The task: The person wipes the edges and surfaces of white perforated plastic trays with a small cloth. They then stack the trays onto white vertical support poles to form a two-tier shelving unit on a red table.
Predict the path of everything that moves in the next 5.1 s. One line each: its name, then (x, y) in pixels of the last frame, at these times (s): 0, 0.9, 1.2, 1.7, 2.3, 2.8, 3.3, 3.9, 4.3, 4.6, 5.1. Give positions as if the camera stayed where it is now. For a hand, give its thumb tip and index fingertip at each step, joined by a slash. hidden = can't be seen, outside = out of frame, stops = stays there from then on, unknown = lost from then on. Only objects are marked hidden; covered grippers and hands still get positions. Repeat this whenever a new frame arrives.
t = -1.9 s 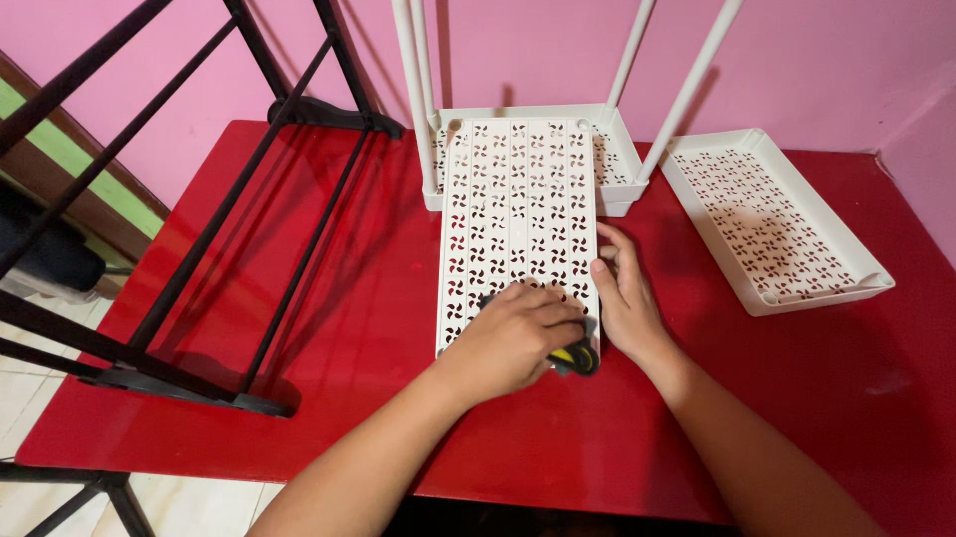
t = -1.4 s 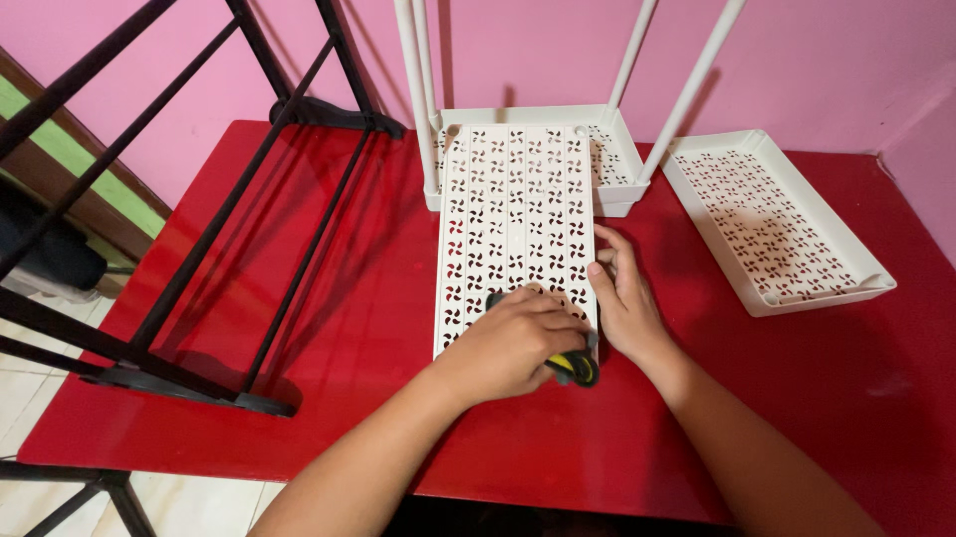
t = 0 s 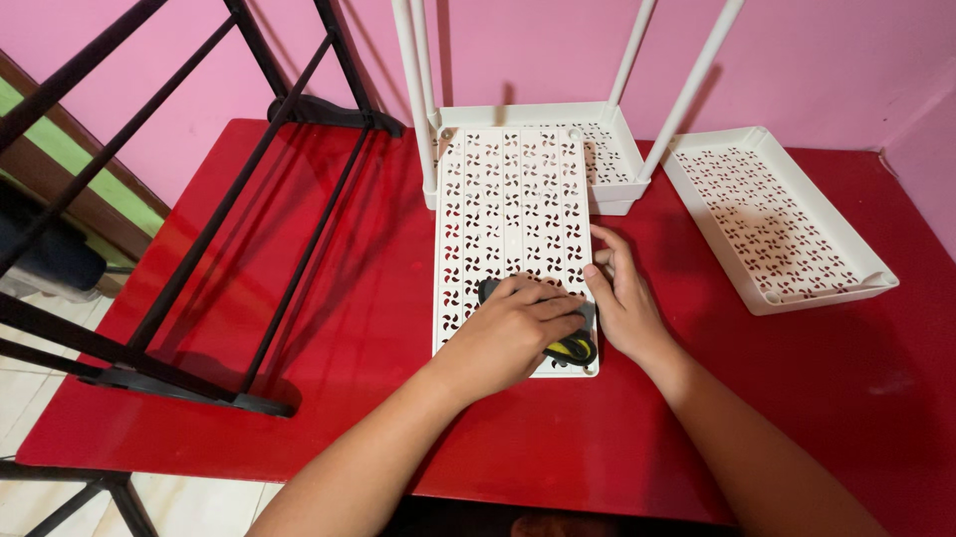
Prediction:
grey and yellow cloth: (565, 340) (558, 333) (550, 302) (549, 303) (548, 298) (547, 332) (536, 279) (558, 292) (564, 288) (564, 275) (582, 258)
white perforated tray: (514, 248) (506, 267) (505, 270) (502, 277) (500, 279) (502, 279) (495, 275) (512, 258) (523, 245) (523, 252) (526, 252)
left hand: (542, 342)/(577, 321) (533, 352)/(571, 316) (528, 323)/(556, 285) (527, 325)/(554, 287) (524, 320)/(552, 277) (532, 351)/(562, 314) (520, 309)/(532, 261) (539, 330)/(570, 272) (534, 328)/(580, 264) (530, 309)/(571, 248) (545, 291)/(584, 233)
right hand: (588, 265)/(592, 229) (587, 275)/(575, 247) (583, 275)/(570, 255) (586, 275)/(571, 265) (582, 280)/(570, 268) (583, 280)/(572, 269) (565, 316)/(573, 245) (577, 323)/(598, 229) (590, 316)/(621, 215) stops

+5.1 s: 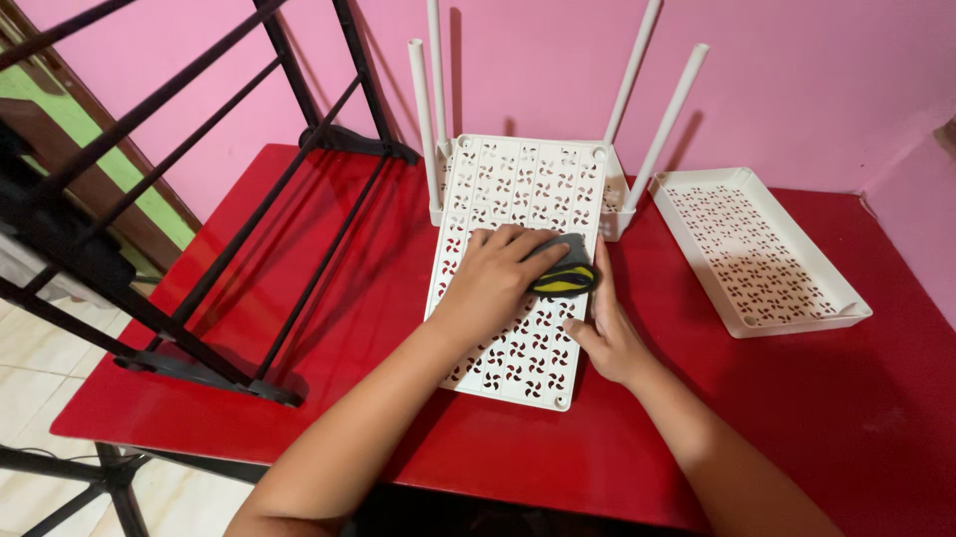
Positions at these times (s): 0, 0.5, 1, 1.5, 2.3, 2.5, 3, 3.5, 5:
grey and yellow cloth: (560, 268) (562, 255) (555, 245) (575, 237) (592, 180) (555, 203) (395, 220) (373, 275) (373, 275)
white perforated tray: (515, 265) (519, 264) (520, 266) (525, 266) (523, 273) (523, 273) (526, 275) (567, 263) (762, 122)
white tray with four upright poles: (614, 201) (614, 201) (614, 201) (614, 201) (614, 201) (614, 201) (614, 201) (473, 171) (516, 270)
left hand: (530, 300)/(564, 248) (527, 286)/(568, 234) (525, 271)/(558, 223) (548, 260)/(574, 212) (563, 215)/(580, 160) (538, 228)/(539, 193) (396, 235)/(382, 223) (451, 204)/(412, 157) (408, 282)/(413, 286)
right hand: (567, 321)/(600, 238) (572, 321)/(607, 237) (579, 322)/(609, 235) (586, 317)/(613, 233) (590, 319)/(608, 231) (592, 318)/(608, 230) (595, 317)/(608, 232) (639, 290)/(632, 214) (827, 260)/(911, 118)

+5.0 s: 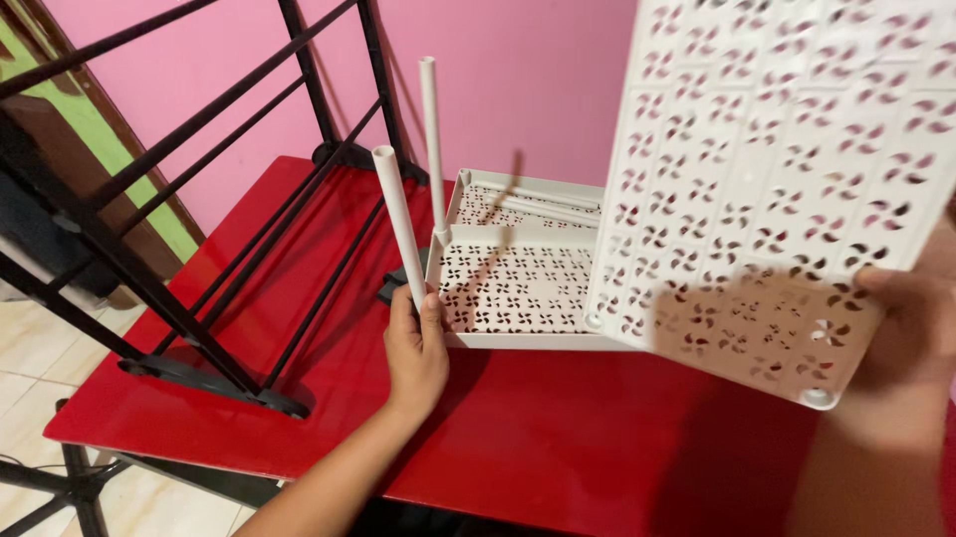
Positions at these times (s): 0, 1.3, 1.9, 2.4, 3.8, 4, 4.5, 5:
white perforated tray: (777, 172) (639, 176) (639, 200) (627, 202) (628, 206) (630, 201) (634, 200) (636, 196)
white tray with four upright poles: (538, 291) (515, 377) (525, 372) (540, 364) (581, 328) (582, 324) (590, 320) (596, 317)
left hand: (433, 296)/(437, 300) (436, 262)/(422, 205) (467, 268)/(446, 199) (470, 269)/(459, 214) (487, 254)/(467, 222) (486, 253)/(464, 220) (490, 251)/(463, 216) (491, 246)/(459, 209)
right hand: (834, 300)/(912, 178) (672, 256)/(624, 220) (674, 286)/(636, 241) (739, 300)/(745, 234) (792, 282)/(867, 260) (799, 265)/(864, 264) (812, 296)/(896, 264) (793, 279)/(918, 253)

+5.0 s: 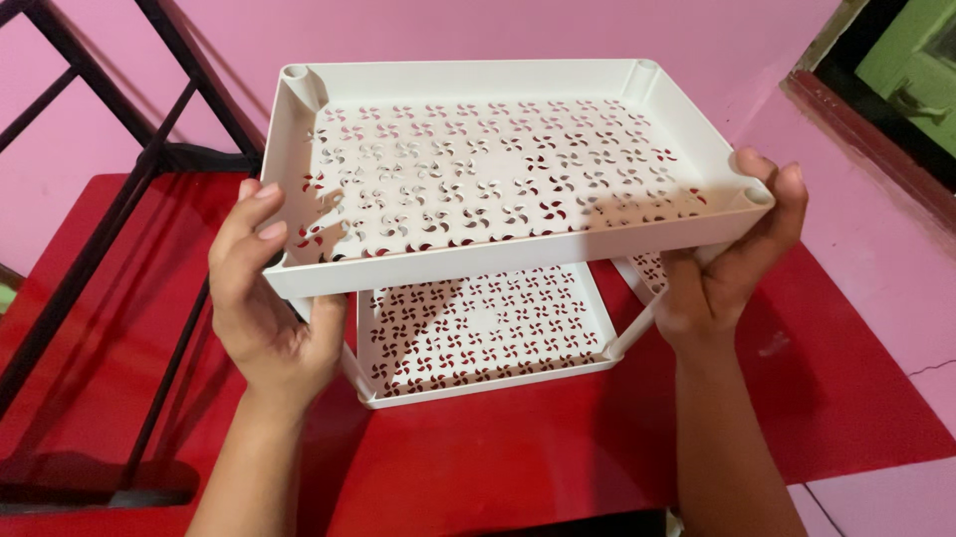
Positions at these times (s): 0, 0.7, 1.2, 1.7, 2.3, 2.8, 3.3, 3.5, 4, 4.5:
white perforated tray: (499, 170) (492, 175) (489, 179) (501, 185) (498, 177) (626, 214) (604, 253) (600, 240) (604, 248) (605, 249)
white tray with four upright poles: (482, 324) (473, 329) (466, 336) (469, 341) (480, 361) (516, 382) (486, 472) (492, 458) stops
left hand: (341, 263)/(275, 229) (338, 265)/(281, 232) (333, 277)/(292, 253) (237, 309)/(194, 211) (280, 245)/(260, 188) (424, 343)/(377, 241) (482, 375)/(438, 260) (508, 356)/(489, 293) (494, 334)/(469, 311) (478, 326)/(469, 310)
right hand: (675, 229)/(785, 186) (669, 217)/(728, 209) (665, 206)/(726, 199) (680, 199)/(725, 188) (700, 156)/(732, 129) (753, 110)/(733, 87) (805, 236)/(821, 172) (738, 364)/(693, 334) (690, 383)/(665, 368) (677, 387)/(680, 371)

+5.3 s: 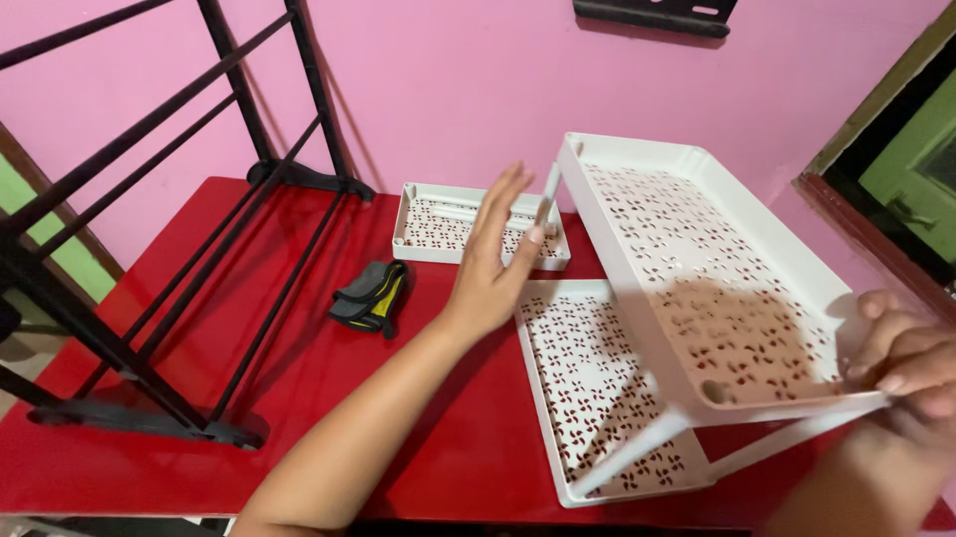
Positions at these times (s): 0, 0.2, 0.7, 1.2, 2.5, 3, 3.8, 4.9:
white perforated tray: (699, 276) (699, 286) (619, 222) (598, 203) (597, 193) (603, 191) (597, 189) (580, 187)
white tray with four upright poles: (605, 385) (604, 397) (546, 351) (531, 330) (530, 316) (536, 318) (532, 317) (524, 308)
left hand: (540, 230)/(530, 171) (521, 214)/(502, 159) (426, 180)/(467, 176) (431, 237)/(461, 176) (436, 230)/(456, 175) (448, 227)/(463, 171) (454, 237)/(475, 179) (446, 248)/(463, 207)
right hand: (934, 401)/(899, 393) (955, 352)/(931, 360) (787, 180)/(765, 192) (744, 153)/(718, 158) (713, 293)/(707, 274) (730, 272)/(727, 261) (741, 256)/(740, 227) (713, 255)/(709, 246)

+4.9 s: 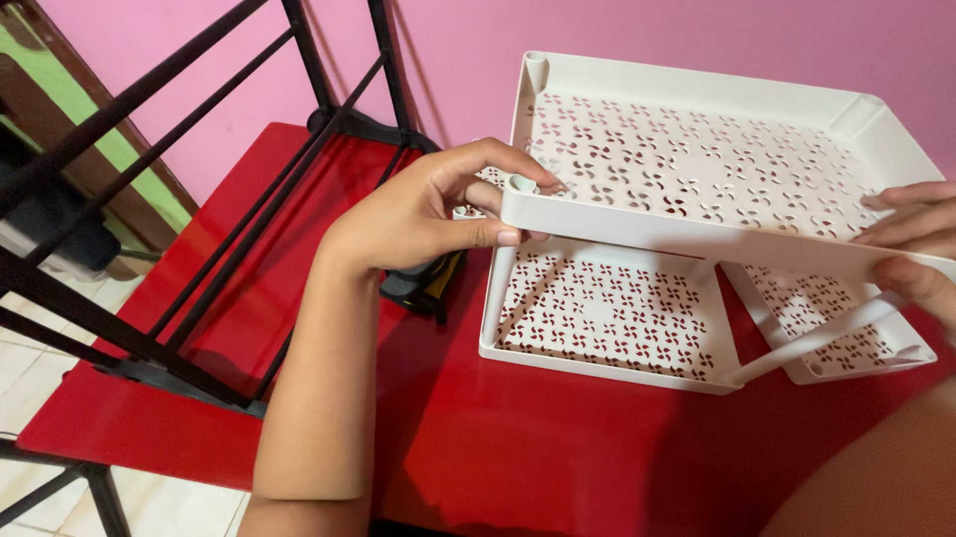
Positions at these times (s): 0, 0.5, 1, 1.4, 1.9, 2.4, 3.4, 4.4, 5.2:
white tray with four upright poles: (602, 315) (608, 314) (620, 313) (618, 312) (617, 307) (619, 305) (650, 333) (638, 329) (724, 336)
white perforated tray: (819, 310) (819, 310) (819, 310) (819, 310) (819, 310) (819, 310) (819, 310) outside (660, 52)
left hand: (515, 239)/(543, 186) (518, 218)/(543, 166) (536, 155)/(550, 94) (539, 156)/(548, 110) (528, 146)/(555, 119) (522, 140)/(551, 140) (539, 128)/(575, 131) (515, 358)/(514, 323) (492, 286)/(460, 191)
right hand: (879, 269)/(868, 254) (900, 258)/(886, 232) (947, 238)/outside (945, 234)/outside (936, 218)/(935, 141) outside/(927, 155) outside/(945, 150) outside (851, 237)/(842, 234)

